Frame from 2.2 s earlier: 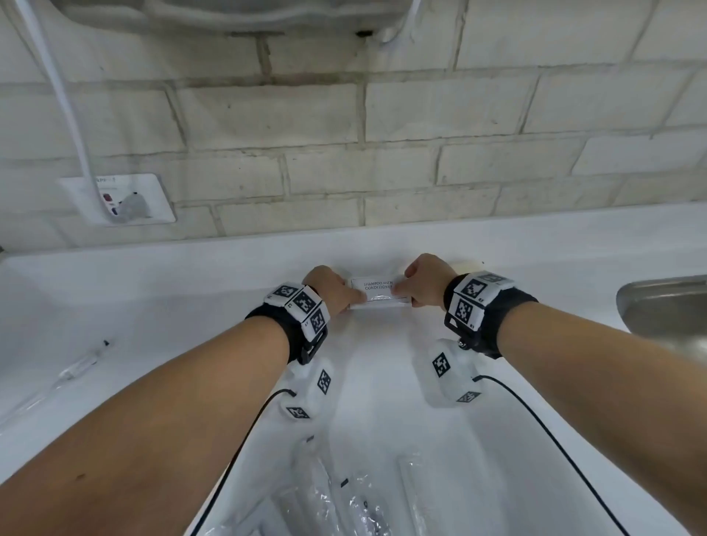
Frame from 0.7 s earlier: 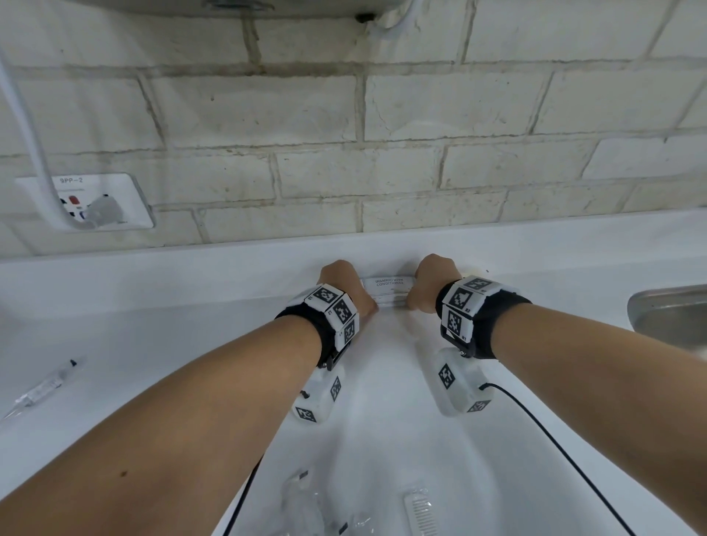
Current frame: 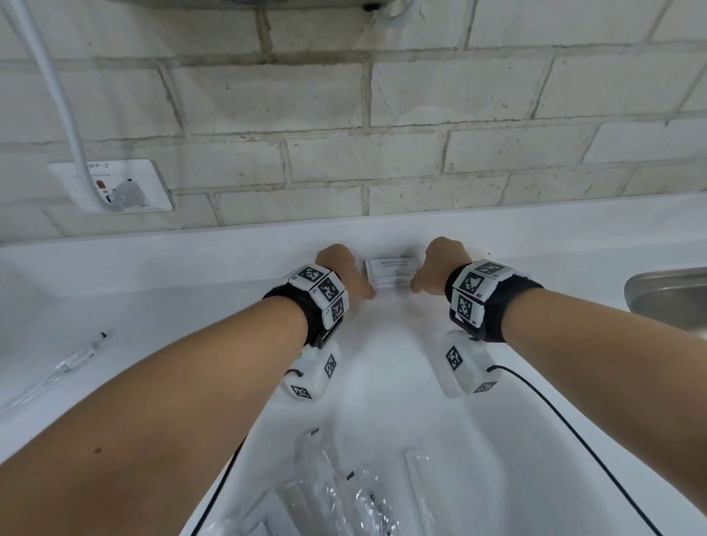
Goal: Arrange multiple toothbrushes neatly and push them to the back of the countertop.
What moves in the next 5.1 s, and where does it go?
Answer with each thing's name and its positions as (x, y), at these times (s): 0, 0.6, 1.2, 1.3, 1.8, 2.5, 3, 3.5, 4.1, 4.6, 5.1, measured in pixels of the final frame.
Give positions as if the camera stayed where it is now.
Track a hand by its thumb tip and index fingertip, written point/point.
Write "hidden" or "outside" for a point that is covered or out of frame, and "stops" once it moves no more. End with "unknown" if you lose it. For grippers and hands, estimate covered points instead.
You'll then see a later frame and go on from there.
bunch of wrapped toothbrushes: (326, 481) (326, 481) (347, 513) (352, 523) (355, 447) (257, 510) (254, 524) (218, 520) (196, 423) (172, 335) (128, 345)
bunch of wrapped toothbrushes: hidden outside outside outside outside outside outside outside (38, 375) (50, 322) (43, 337)
left hand: (376, 290)/(350, 266) (356, 490)/(293, 443) outside/(297, 479) outside/(307, 489) outside/(216, 499) outside outside outside (16, 397)/(27, 368) (53, 341)/(34, 337) (67, 322)/(37, 317)
right hand: (419, 283)/(426, 279) outside/(421, 514) outside outside outside/(327, 532) outside outside outside (110, 429)/(125, 425) (115, 321)/(131, 323) (97, 310)/(133, 304)

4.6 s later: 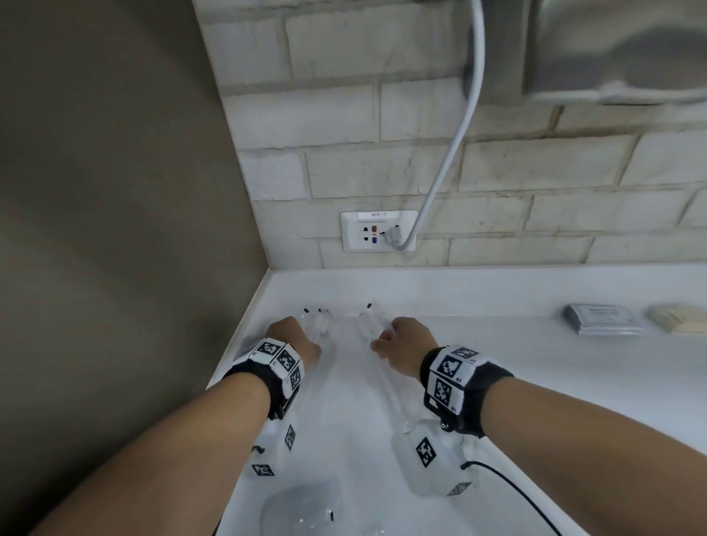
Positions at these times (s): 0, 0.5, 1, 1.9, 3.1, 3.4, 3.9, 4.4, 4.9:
bunch of wrapped toothbrushes: (387, 359) (348, 363) (386, 361) (378, 362) (370, 348) (367, 338) (367, 347) stops
bunch of wrapped toothbrushes: (314, 337) (307, 349) (304, 352) (337, 337) stops
left hand: (314, 353)/(301, 348) (325, 338)/(294, 332) (311, 336)/(293, 340) (344, 330)/(323, 335) (288, 374)/(298, 350) (292, 356)/(301, 340) (306, 378)/(301, 356) stops
right hand: (372, 341)/(381, 344) (353, 330)/(370, 328) (380, 334)/(389, 338) (362, 378)/(355, 338) (313, 407)/(317, 380) (312, 379)/(324, 355) (327, 396)/(323, 362) (320, 391)/(319, 358) (324, 387)/(323, 354)

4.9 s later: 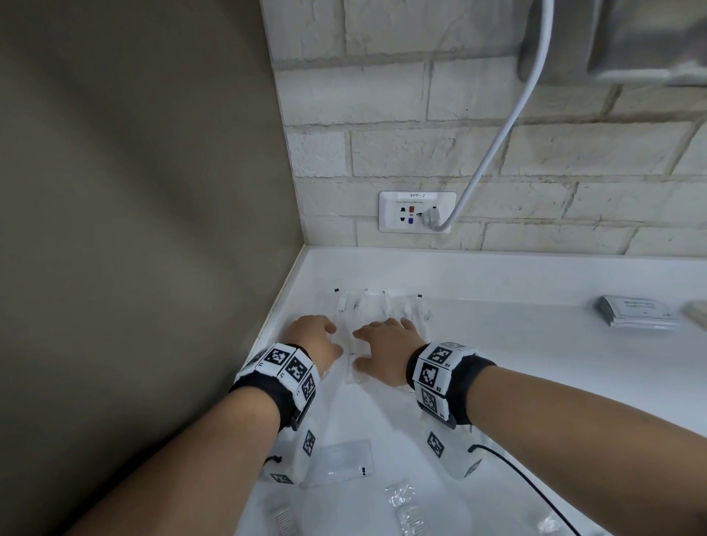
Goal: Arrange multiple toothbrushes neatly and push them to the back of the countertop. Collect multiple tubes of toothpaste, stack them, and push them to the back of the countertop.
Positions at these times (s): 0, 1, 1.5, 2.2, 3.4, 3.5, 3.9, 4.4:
bunch of wrapped toothbrushes: (395, 323) (406, 331) (406, 330) (406, 331) (414, 334) (413, 335) (414, 335) (416, 343)
bunch of wrapped toothbrushes: (368, 313) (372, 317) (370, 318) (370, 317) (371, 321) (371, 322) (372, 322) (369, 340)
left hand: (337, 347)/(331, 328) (393, 372)/(385, 344) (383, 365)/(382, 343) (391, 360)/(387, 330) (405, 372)/(408, 346) (405, 372)/(408, 347) (404, 371)/(406, 346) (367, 400)/(376, 375)
right hand: (356, 357)/(355, 328) (406, 375)/(400, 331) (392, 380)/(396, 328) (403, 370)/(409, 321) (434, 377)/(426, 338) (436, 376)/(426, 336) (436, 374)/(425, 333) (470, 407)/(481, 385)

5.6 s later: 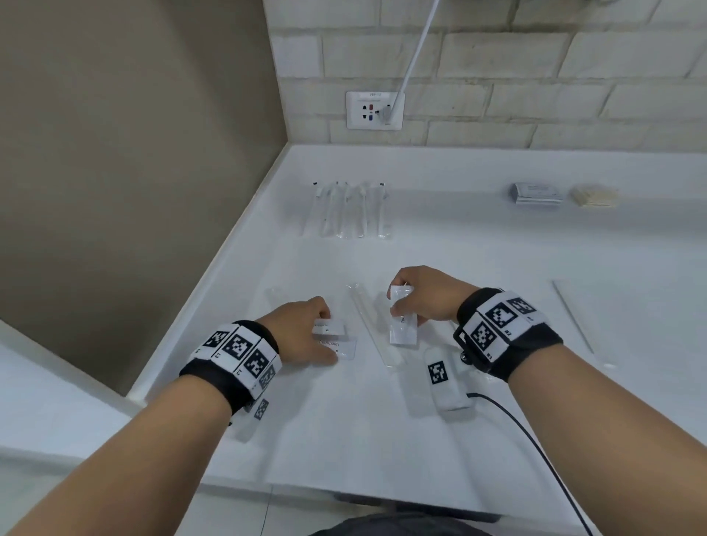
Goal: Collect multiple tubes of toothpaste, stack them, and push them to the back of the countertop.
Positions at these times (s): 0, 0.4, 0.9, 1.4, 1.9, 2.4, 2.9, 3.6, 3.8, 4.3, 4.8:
bunch of white toothpaste sachets: (403, 316) (415, 311) (488, 304) (464, 289) (496, 243) (472, 247) (480, 244) (504, 207) stops
white toothpaste sachet: (329, 329) (343, 309) (428, 278) (433, 267) (433, 250) (435, 239) (431, 245) (452, 198) (453, 198) (444, 201) (448, 202)
comb in clear wrapper: hidden hidden hidden hidden (481, 260) (479, 260) (456, 274) (471, 273) stops
left hand: (335, 348)/(327, 319) (348, 315)/(331, 314) (438, 280)/(438, 284) (441, 275)/(444, 272) (442, 247)/(448, 255) (472, 249)/(467, 240) (449, 256)/(449, 252) (494, 208)/(499, 202) (497, 209)/(501, 201) (495, 214)/(486, 205) (485, 216)/(478, 197)
right hand: (395, 306)/(390, 294) (403, 311)/(402, 292) (494, 304)/(503, 300) (456, 314)/(475, 289) (479, 250)/(501, 235) (476, 258)/(485, 254) (482, 245)/(494, 249) (511, 207)/(510, 200) (512, 206)/(512, 197) (517, 200)/(516, 198) (516, 209)/(528, 196)

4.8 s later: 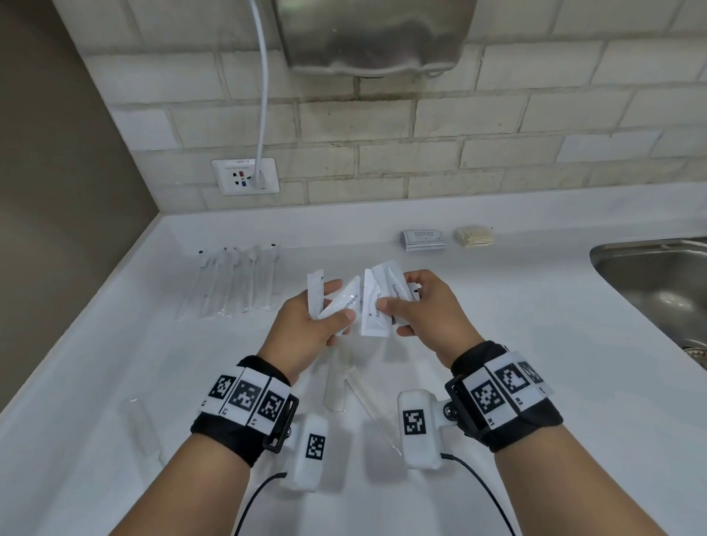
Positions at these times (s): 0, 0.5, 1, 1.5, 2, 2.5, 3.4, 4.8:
bunch of white toothpaste sachets: (370, 298) (361, 308) (366, 303) (364, 304) (351, 313) (343, 322) stops
left hand: (351, 308)/(344, 286) (353, 300)/(357, 306) (360, 323)/(360, 311) (355, 303)/(365, 301) (343, 303)/(352, 304) (331, 312)/(338, 312) (330, 313)/(336, 314) (332, 310)/(339, 306)
right hand: (379, 299)/(392, 281) (370, 309)/(374, 297) (373, 303)/(379, 293) (364, 307)/(375, 297) (354, 303)/(360, 343) (390, 293)/(389, 300) (397, 284)/(380, 295) (359, 314)/(366, 299)

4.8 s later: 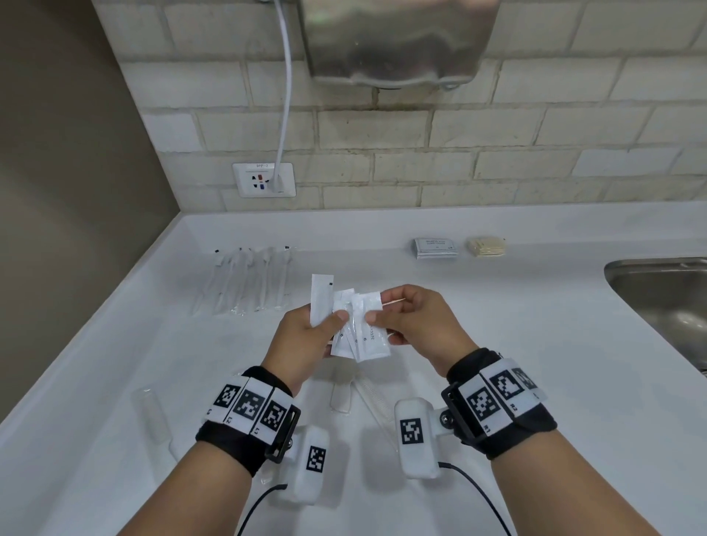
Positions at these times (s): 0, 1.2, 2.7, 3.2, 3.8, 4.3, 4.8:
bunch of white toothpaste sachets: (357, 322) (393, 311) (429, 323) (453, 312) (437, 303) (433, 306) (432, 306)
white toothpaste sachet: (321, 300) (350, 313) hidden hidden hidden hidden hidden
left hand: (343, 312)/(349, 309) (333, 314)/(339, 297) (413, 322)/(425, 296) (459, 319)/(465, 275) (431, 306)/(426, 297) (421, 313)/(411, 304) (416, 316)/(412, 313)
right hand: (368, 317)/(376, 303) (394, 310)/(396, 312) (430, 353)/(429, 316) (461, 340)/(454, 303) (445, 318)/(445, 308) (444, 314)/(435, 305) (440, 312)/(437, 309)

